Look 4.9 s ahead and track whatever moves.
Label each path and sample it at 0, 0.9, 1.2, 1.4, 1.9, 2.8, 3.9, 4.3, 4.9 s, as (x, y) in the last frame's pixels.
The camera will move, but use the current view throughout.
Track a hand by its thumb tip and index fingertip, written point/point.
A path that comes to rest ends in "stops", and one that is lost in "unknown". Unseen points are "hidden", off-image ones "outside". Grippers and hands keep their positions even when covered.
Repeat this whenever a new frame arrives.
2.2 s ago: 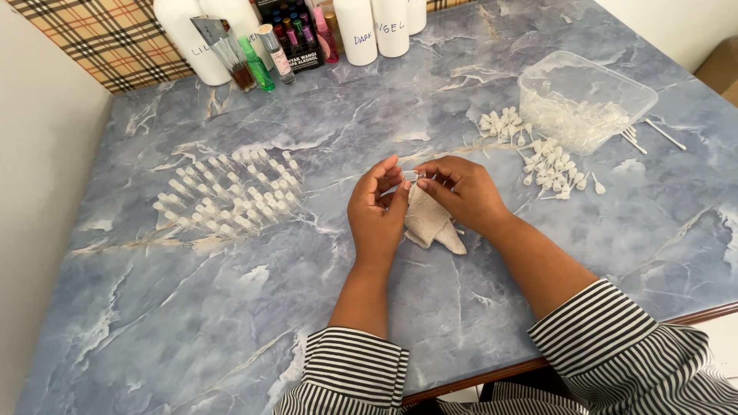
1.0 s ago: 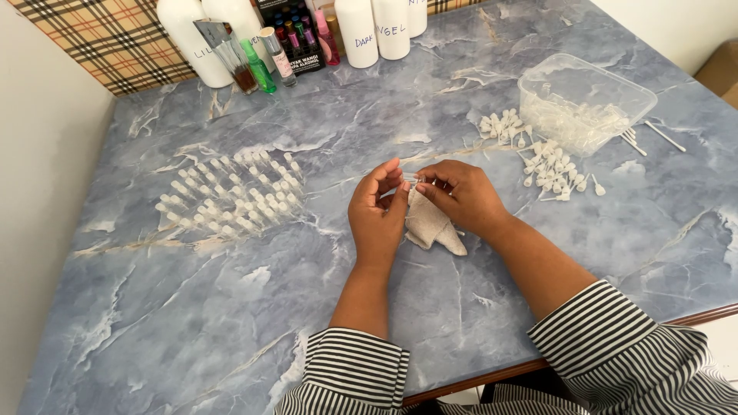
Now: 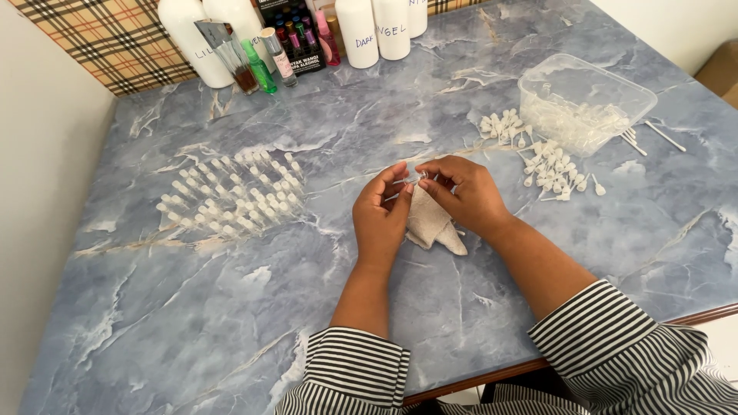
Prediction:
small clear glass vial: (413, 178) (413, 178) (414, 178) (412, 177) (415, 178) (416, 179) (417, 178) (415, 178) (398, 178)
right hand: (423, 181)/(420, 169) (422, 182)/(420, 171) (422, 181)/(420, 166) (422, 183)/(421, 170) (423, 183)/(420, 170) (420, 183)/(418, 170) (420, 183)/(420, 172) (422, 174)/(424, 169) (433, 187)/(436, 183)

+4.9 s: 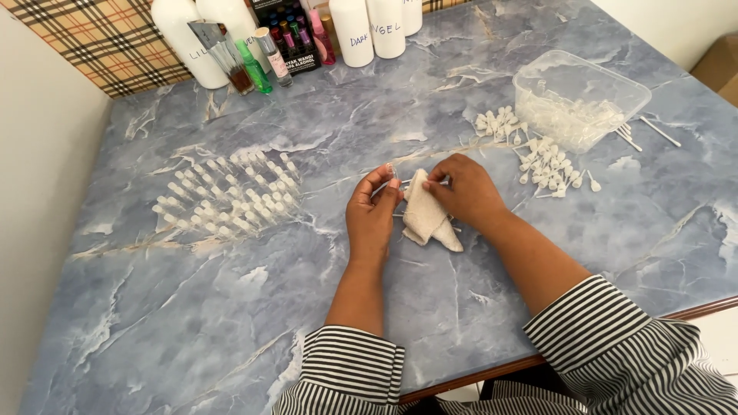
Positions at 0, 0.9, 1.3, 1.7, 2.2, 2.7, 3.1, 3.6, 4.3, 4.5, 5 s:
left hand: (394, 182)/(388, 166) (408, 190)/(403, 172) (401, 184)/(397, 168) (397, 180)/(397, 168) (408, 188)/(406, 166) (400, 180)/(399, 169) (403, 179)/(400, 170) (404, 179)/(401, 177) (409, 179)/(407, 184) (412, 181)/(408, 175) (400, 178)/(398, 171)
right hand: (429, 185)/(432, 181) (416, 177)/(421, 174) (416, 177)/(420, 175) (414, 179)/(418, 177) (415, 177)/(419, 174) (411, 184)/(416, 180) (413, 184)/(416, 179) (412, 186)/(413, 176) stops

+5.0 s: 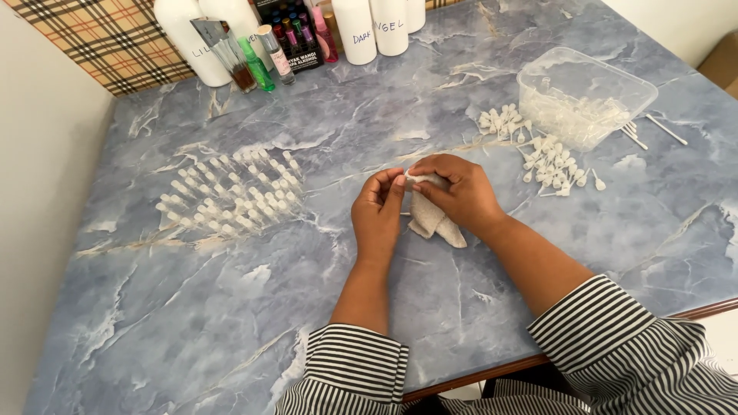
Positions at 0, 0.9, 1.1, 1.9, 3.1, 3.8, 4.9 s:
small clear glass vial: hidden (400, 175) (401, 180) (384, 172) (390, 175) (391, 179) (404, 185)
white cotton swab: hidden hidden hidden hidden (440, 153) (418, 169) (417, 184)
left hand: (402, 176)/(400, 170) (400, 176)/(395, 166) (410, 181)/(404, 170) (386, 177)/(383, 161) (394, 183)/(391, 164) (396, 186)/(396, 167) (404, 191)/(408, 175)
right hand: (413, 185)/(411, 172) (413, 184)/(415, 169) (411, 183)/(410, 170) (446, 164)/(444, 155) (456, 154)/(448, 145) (436, 163)/(431, 158) (425, 182)/(427, 182)

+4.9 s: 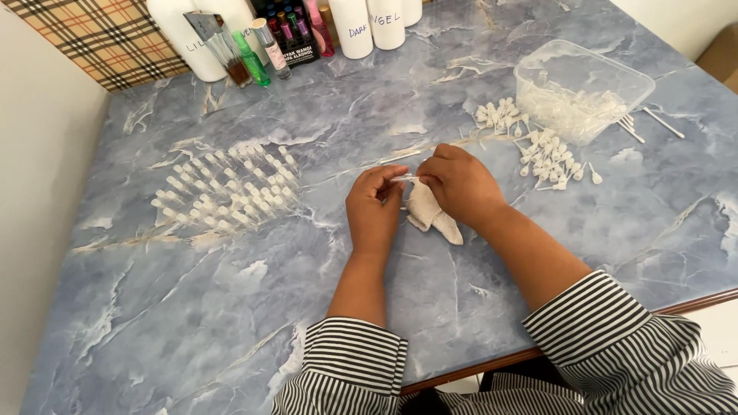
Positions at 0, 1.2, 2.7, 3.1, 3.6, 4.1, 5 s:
small clear glass vial: (400, 179) (400, 176) (401, 178) (390, 177) (384, 171) (384, 175) (401, 173)
white cotton swab: (414, 178) (414, 175) (415, 177) (411, 175) (411, 173) (409, 191) (409, 218)
left hand: (401, 184)/(405, 169) (399, 185)/(401, 170) (401, 186)/(404, 169) (395, 183)/(397, 167) (393, 177)/(379, 158) (396, 177)/(390, 162) (406, 178)/(401, 166)
right hand: (422, 176)/(424, 176) (426, 174)/(429, 173) (422, 177)/(424, 175) (426, 174)/(425, 173) (422, 181)/(419, 170) (426, 183)/(425, 160) (416, 198)/(412, 183)

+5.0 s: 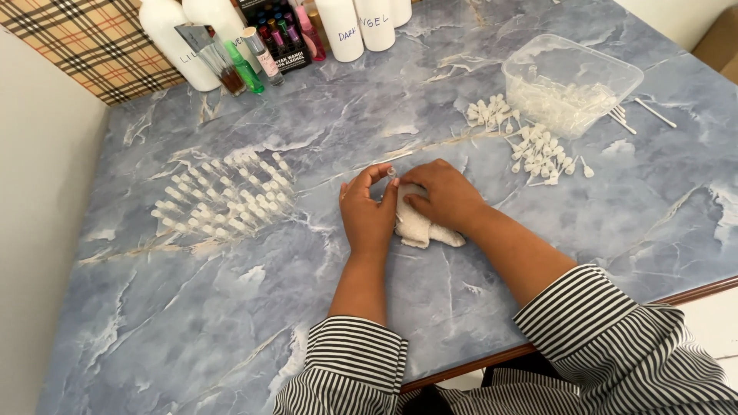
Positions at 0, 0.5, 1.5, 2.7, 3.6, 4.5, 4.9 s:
white spray nozzle with thin tube: hidden hidden hidden hidden (405, 189) (381, 187) (378, 185)
left hand: (396, 181)/(390, 168) (396, 187)/(392, 176) (401, 186)/(391, 164) (500, 127)/(502, 117) (408, 189)/(402, 175) (382, 190)/(379, 176) (380, 187)/(377, 176)
right hand: (407, 199)/(403, 185) (405, 198)/(401, 196) (436, 164)/(432, 157) (505, 125)/(501, 111) (415, 190)/(406, 187) (423, 192)/(421, 184) (435, 204)/(440, 202)

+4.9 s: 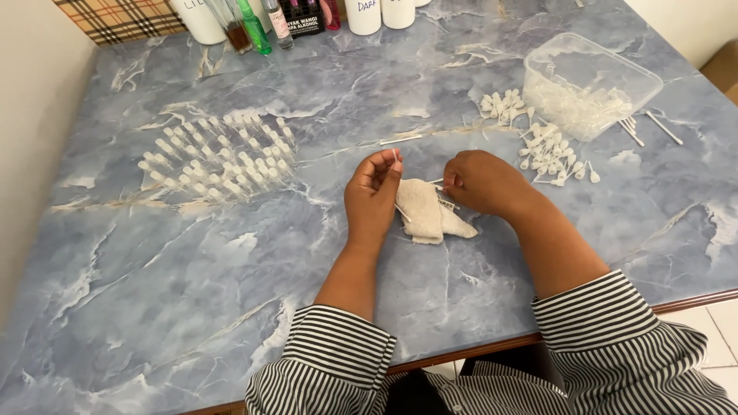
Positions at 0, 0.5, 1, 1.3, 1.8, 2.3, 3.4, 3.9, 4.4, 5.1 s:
small beige cloth: (427, 213) (427, 213) (427, 213) (427, 213) (427, 213) (427, 213) (437, 192) (442, 198) (445, 196) (449, 194)
white spray nozzle with thin tube: (397, 160) (382, 159) (392, 162) (398, 163) (400, 165) (378, 161) (402, 170) (423, 173) stops
white cotton swab: (439, 186) (436, 184) (417, 168) (421, 167) (422, 167) (437, 170) hidden hidden hidden hidden
left hand: (398, 163)/(396, 151) (383, 160)/(379, 150) (390, 160)/(385, 151) (400, 163)/(395, 154) (404, 163)/(397, 155) (382, 160)/(377, 151) (406, 167)/(405, 154) (427, 178)/(422, 169) (430, 182)/(423, 172) (423, 179)/(421, 166)
right hand: (447, 190)/(452, 188) (443, 181)/(454, 188) (422, 165)/(418, 162) (422, 167)/(418, 149) (426, 165)/(420, 145) (446, 175)/(438, 157) (435, 176)/(438, 171) (430, 173)/(425, 169) (433, 168)/(429, 166) (439, 164)/(437, 162)

